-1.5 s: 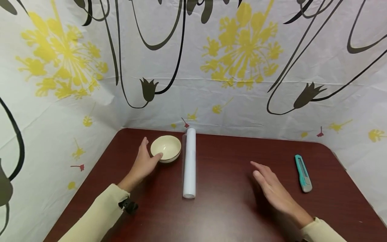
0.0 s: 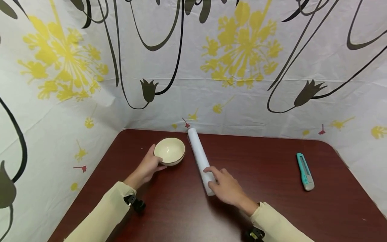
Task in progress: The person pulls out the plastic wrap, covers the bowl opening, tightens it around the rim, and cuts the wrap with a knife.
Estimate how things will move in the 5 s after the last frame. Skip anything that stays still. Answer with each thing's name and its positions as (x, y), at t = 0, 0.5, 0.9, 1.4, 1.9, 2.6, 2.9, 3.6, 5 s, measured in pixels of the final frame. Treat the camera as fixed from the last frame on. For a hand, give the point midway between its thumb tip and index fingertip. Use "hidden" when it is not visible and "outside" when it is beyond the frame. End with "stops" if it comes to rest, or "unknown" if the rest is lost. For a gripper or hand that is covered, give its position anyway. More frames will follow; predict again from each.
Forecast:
cream bowl: (169, 152) (180, 161) (194, 171) (212, 183) (228, 187) (233, 185) stops
white roll of plastic wrap: (201, 161) (218, 161) (227, 159) (232, 155) (230, 151) (225, 152) (225, 152) (224, 153) (229, 152)
left hand: (161, 153) (171, 160) (185, 169) (203, 177) (218, 179) (219, 166) (204, 149) (203, 147) (204, 132)
right hand: (210, 177) (237, 174) (250, 170) (260, 161) (257, 154) (250, 153) (249, 155) (252, 153) (264, 136)

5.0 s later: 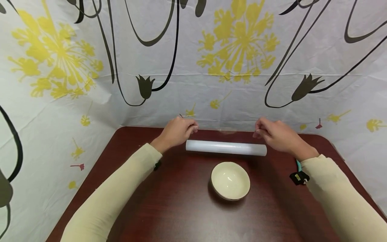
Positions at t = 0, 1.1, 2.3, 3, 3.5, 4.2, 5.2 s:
white roll of plastic wrap: (226, 148) (227, 147) (227, 152) (226, 155) stops
left hand: (201, 128) (202, 116) (202, 111) (203, 108) (202, 118) (201, 149) (198, 198)
right hand: (261, 131) (265, 117) (269, 111) (272, 108) (277, 122) (287, 155) (285, 210)

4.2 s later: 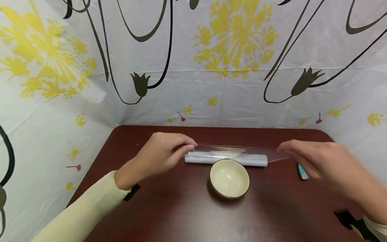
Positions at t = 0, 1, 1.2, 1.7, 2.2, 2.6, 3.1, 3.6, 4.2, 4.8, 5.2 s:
left hand: (198, 148) (196, 199) (196, 207) (198, 217) (199, 219) (204, 218) (205, 209) (204, 189) (210, 180) (211, 173) (211, 172)
right hand: (287, 154) (285, 209) (281, 216) (278, 223) (273, 225) (269, 219) (261, 210) (254, 190) (253, 186) (250, 179) (252, 180)

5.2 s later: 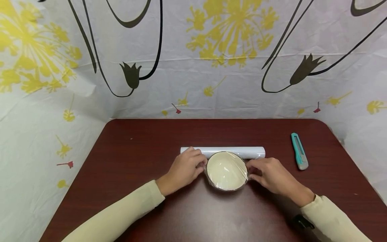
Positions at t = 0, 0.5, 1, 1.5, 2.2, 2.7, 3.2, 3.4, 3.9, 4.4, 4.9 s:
left hand: (208, 166) (208, 164) (207, 164) (208, 165) (217, 170) (215, 174) (209, 164) (212, 165) (222, 174) (219, 174) (218, 174)
right hand: (250, 174) (249, 173) (249, 171) (250, 170) (250, 172) (249, 173) (248, 177) (248, 178) (245, 182) (247, 183) (259, 159)

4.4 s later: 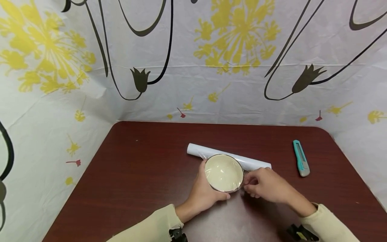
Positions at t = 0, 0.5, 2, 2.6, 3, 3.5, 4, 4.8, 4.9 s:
cream bowl: (224, 173) (223, 173) (220, 169) (218, 162) (219, 162) (218, 161) (217, 160) stops
white roll of plastic wrap: (230, 155) (229, 157) (240, 157) (243, 161) (243, 163) (244, 161) (255, 162) (258, 168) (259, 168)
left hand: (222, 176) (221, 176) (217, 170) (212, 159) (217, 160) (215, 160) stops
right hand: (249, 186) (261, 164) (258, 177) (250, 183) (249, 179) (254, 175) (260, 175) (259, 182) (259, 181)

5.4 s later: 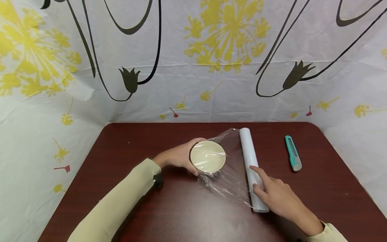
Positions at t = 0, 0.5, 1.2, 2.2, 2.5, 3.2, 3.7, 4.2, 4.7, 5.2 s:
cream bowl: (208, 157) (200, 158) stops
left hand: (206, 157) (199, 157) stops
right hand: (254, 175) (249, 173) (248, 172) (288, 154) (302, 154) (298, 156) (298, 151) stops

